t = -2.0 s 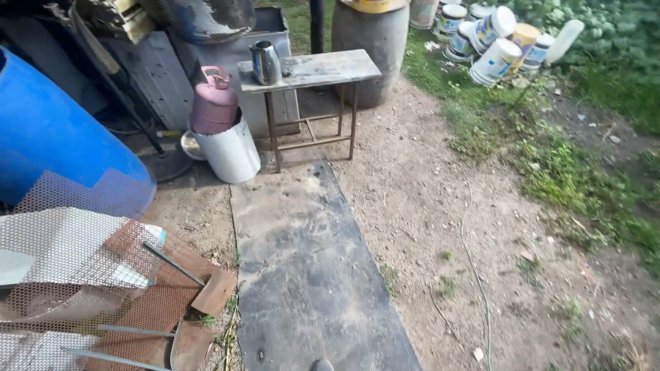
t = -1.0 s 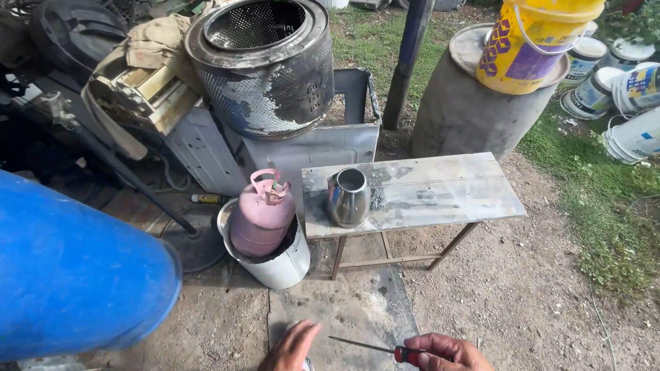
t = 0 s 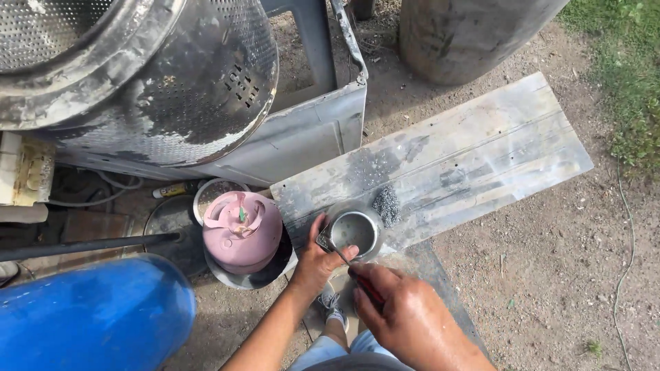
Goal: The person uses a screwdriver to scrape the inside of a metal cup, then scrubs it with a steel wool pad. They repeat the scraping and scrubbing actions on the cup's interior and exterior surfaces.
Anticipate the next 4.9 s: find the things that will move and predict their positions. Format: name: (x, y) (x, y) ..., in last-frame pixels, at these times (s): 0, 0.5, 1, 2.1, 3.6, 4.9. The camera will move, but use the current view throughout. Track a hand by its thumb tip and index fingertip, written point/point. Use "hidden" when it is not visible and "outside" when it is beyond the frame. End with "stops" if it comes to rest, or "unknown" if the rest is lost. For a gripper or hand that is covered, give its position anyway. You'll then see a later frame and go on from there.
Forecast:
red-handled screwdriver: (356, 275) (340, 290) (346, 293) (363, 236) (352, 242) (323, 254)
right hand: (357, 293)/(351, 269) (322, 311)/(328, 305) (345, 312)/(341, 312) (333, 239)/(348, 252) (328, 238)/(329, 246) (304, 250)/(315, 262)

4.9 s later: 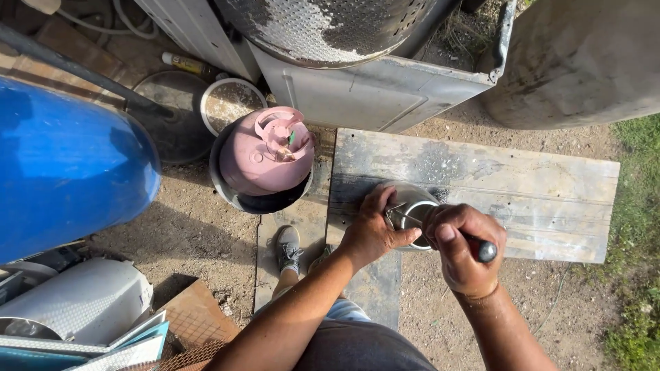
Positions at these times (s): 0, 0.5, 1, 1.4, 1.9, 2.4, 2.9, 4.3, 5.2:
red-handled screwdriver: (457, 238) (445, 229) (484, 247) (500, 242) (490, 282) (475, 254) (451, 260) (481, 252) (458, 227)
left hand: (418, 232)/(394, 186) (420, 235)/(393, 189) (413, 229)/(391, 196) (404, 216)/(381, 201) stops
right hand: (438, 224)/(434, 239) (433, 221)/(429, 235) (481, 245)/(470, 251) (485, 239)/(484, 245) (480, 279)/(476, 277) (448, 242)/(454, 249) (433, 257)/(443, 257) (458, 252)/(465, 252) (440, 220)/(442, 229)

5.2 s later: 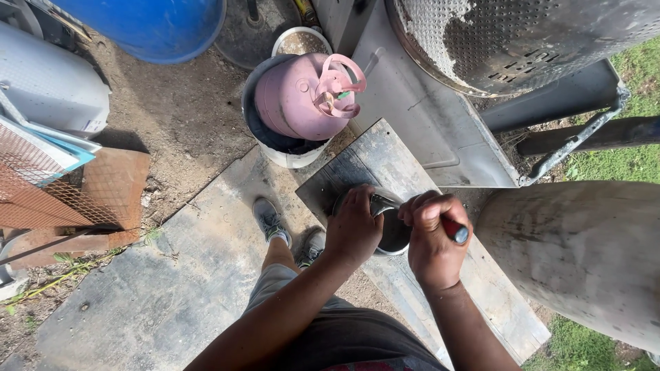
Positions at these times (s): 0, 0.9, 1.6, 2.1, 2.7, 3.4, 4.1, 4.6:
red-handled screwdriver: (436, 222) (442, 220) (452, 239) (440, 220) (464, 209) (442, 243) (453, 226) (424, 213)
right hand: (429, 202)/(420, 218) (431, 201)/(423, 217) (439, 218)/(438, 234) (437, 198)/(428, 209) (467, 188)/(451, 204) (415, 238)/(421, 245) (445, 211)/(430, 228) (396, 209)/(402, 216)

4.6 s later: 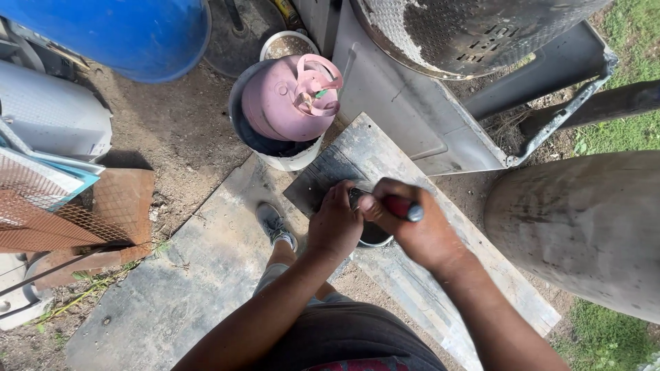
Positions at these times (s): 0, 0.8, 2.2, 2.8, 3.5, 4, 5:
stainless steel cup with spout: (371, 229) (376, 213) (369, 213) (370, 213) (375, 216) stops
red-handled screwdriver: (388, 203) (410, 203) (388, 199) (395, 211) (407, 224) (394, 209) (424, 210)
right hand: (359, 201)/(368, 208) (379, 199)/(381, 214) (363, 202)/(365, 218) (371, 218)/(376, 234) (382, 224)/(390, 243) (369, 204)/(374, 219) (397, 200)/(400, 221)

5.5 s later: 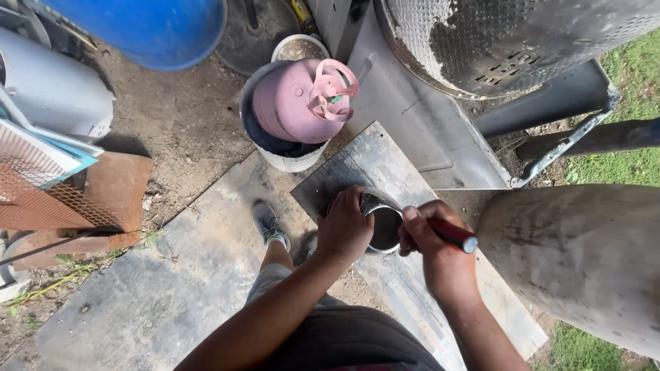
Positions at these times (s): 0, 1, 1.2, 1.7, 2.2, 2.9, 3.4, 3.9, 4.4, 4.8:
stainless steel cup with spout: (382, 222) (379, 218) (375, 227) (372, 232) (383, 236) (382, 213) (384, 212) (381, 217) (381, 214) (388, 213)
red-handled screwdriver: (429, 224) (426, 216) (405, 210) (416, 202) (407, 198) (399, 245) (372, 242) (424, 260) (483, 294) (432, 258)
left hand: (365, 205)/(363, 187) (366, 208)/(362, 186) (366, 208)/(365, 185) (367, 204)/(363, 183) (380, 203)/(372, 190) (368, 211)/(361, 181) (379, 211)/(363, 183) (375, 210)/(363, 182) (382, 209)/(366, 175) (366, 204)/(369, 185)
right hand: (400, 203)/(399, 221) (406, 199)/(402, 217) (390, 197)/(390, 212) (411, 194)/(409, 213) (396, 197)/(391, 203) (380, 230)/(394, 249) (353, 222)/(360, 230) (402, 233)/(397, 254) (473, 275)/(464, 288) (429, 274)/(431, 252)

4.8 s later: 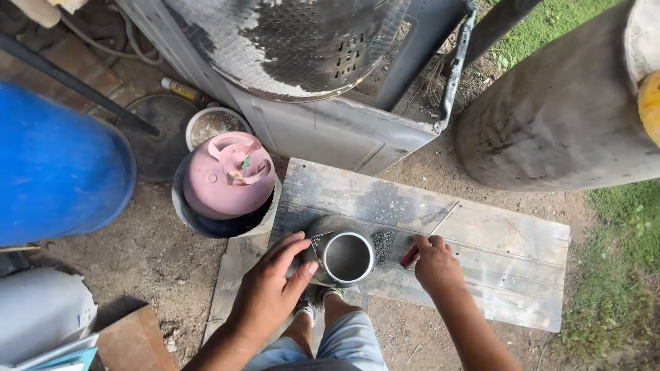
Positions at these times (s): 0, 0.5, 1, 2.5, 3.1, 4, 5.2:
stainless steel cup with spout: (341, 253) (341, 253) (337, 245) (567, 270) (624, 296) (557, 284) (646, 293)
steel wool pad: (383, 245) (407, 232) (228, 268) (510, 303) (628, 342) hidden (649, 304)
left hand: (313, 265)/(308, 242) (314, 262)/(316, 239) (227, 239)/(233, 236) (535, 278)/(521, 272) (625, 313)/(603, 294) (548, 285)/(544, 291) (646, 318)/(644, 288)
right hand: (427, 263)/(417, 240) (389, 240)/(399, 221) (331, 281)/(341, 276) (559, 289)/(566, 286) (648, 350)/(633, 328) (607, 361)/(592, 340) outside/(654, 291)

